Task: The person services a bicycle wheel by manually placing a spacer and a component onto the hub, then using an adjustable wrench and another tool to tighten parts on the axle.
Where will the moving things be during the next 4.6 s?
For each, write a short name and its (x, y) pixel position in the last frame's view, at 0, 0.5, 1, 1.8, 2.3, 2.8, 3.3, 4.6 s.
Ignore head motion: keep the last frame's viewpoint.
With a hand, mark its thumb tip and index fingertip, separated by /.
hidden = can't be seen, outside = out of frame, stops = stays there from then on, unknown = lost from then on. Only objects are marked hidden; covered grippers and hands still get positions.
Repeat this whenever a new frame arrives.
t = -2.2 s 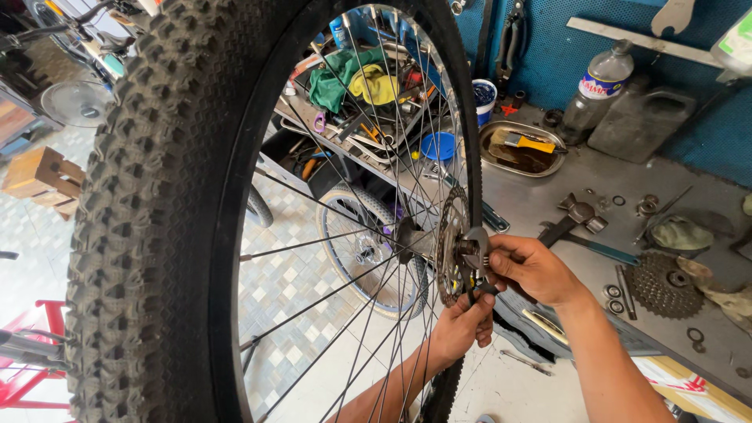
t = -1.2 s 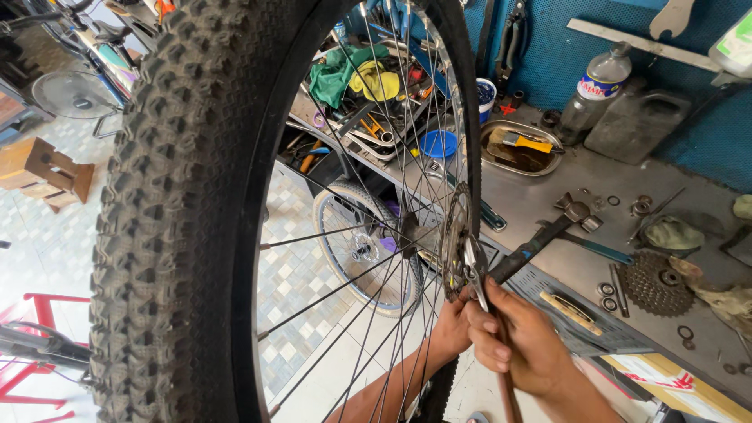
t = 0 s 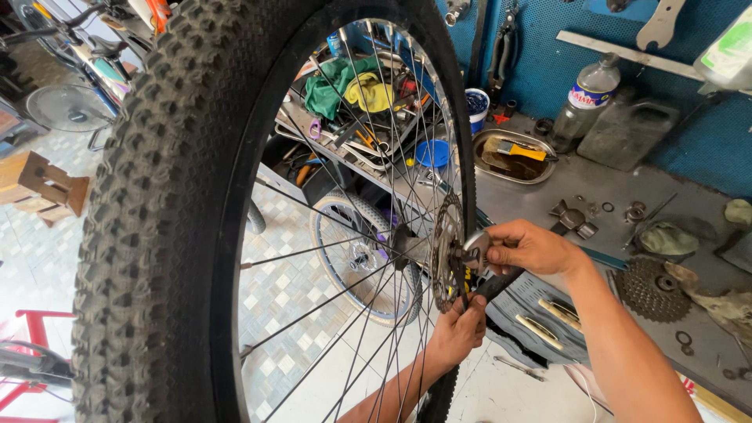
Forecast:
adjustable wrench with orange-brown handle: (499, 249) (478, 240) (474, 239) (481, 266) (478, 280) (476, 288) (498, 288) (504, 286)
thin cone wrench with teal handle: (464, 296) (461, 294) (459, 293) (460, 298) (461, 300) (462, 303) (466, 307) (486, 350)
left hand: (483, 299)/(479, 316) (481, 298)/(475, 314) (480, 299)/(472, 314) (477, 300)/(470, 322) (477, 304)/(473, 320) (477, 305)/(476, 318) (484, 311)/(479, 328) (503, 368)/(494, 386)
right hand: (489, 257)/(476, 262) (475, 257)/(471, 255) (479, 260)/(462, 250) (488, 273)/(490, 282) (487, 291)/(482, 306) (484, 295)/(478, 311) (496, 306)/(496, 288) (484, 269)/(480, 292)

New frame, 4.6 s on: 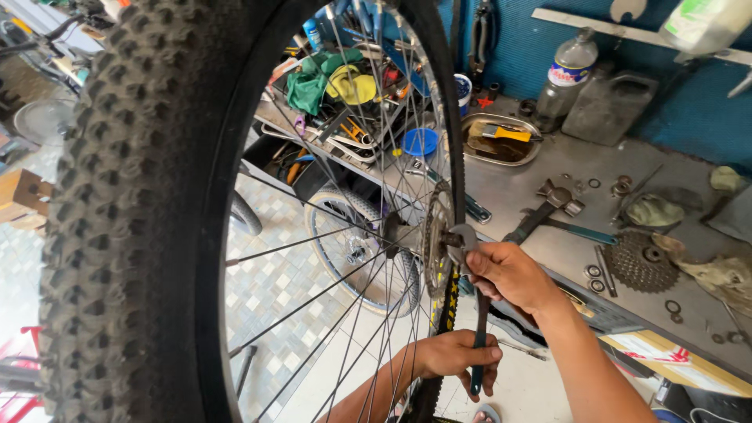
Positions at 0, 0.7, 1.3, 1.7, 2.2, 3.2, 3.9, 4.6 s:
adjustable wrench with orange-brown handle: (488, 270) (519, 290) (625, 248) (602, 223) (593, 228) stops
thin cone wrench with teal handle: (481, 335) (487, 330) (490, 322) (490, 321) (563, 249) (586, 256) stops
left hand: (499, 352)/(492, 370) (505, 343)/(497, 358) (504, 338)/(495, 353) (503, 338)/(495, 352) (448, 284)/(504, 301) (360, 240)/(362, 230) stops
right hand: (472, 256)/(471, 279) (505, 268)/(483, 260) (558, 257)/(568, 233) (544, 245)/(551, 224) (562, 237)/(556, 245) (453, 250)/(453, 231) (448, 256)/(447, 231) (448, 255)/(447, 232)

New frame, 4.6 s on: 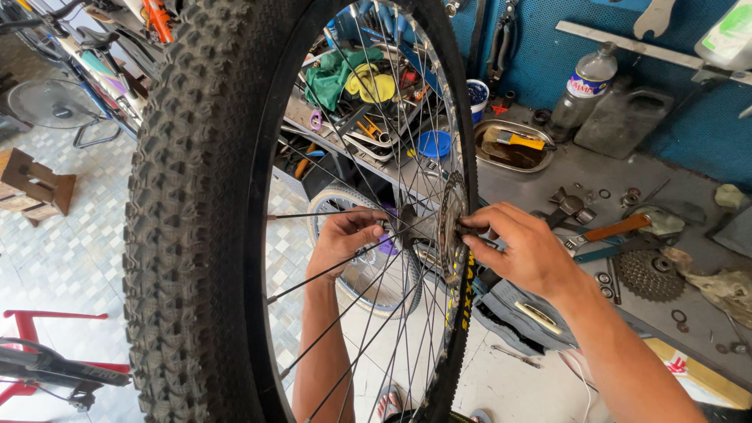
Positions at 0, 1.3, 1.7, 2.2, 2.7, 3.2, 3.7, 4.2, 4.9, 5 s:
left hand: (382, 230)/(384, 216) (336, 218)/(367, 195) (339, 222)/(366, 191) (343, 218)/(367, 189) (381, 232)/(385, 221) (376, 223)/(382, 220) (378, 233)/(378, 217) stops

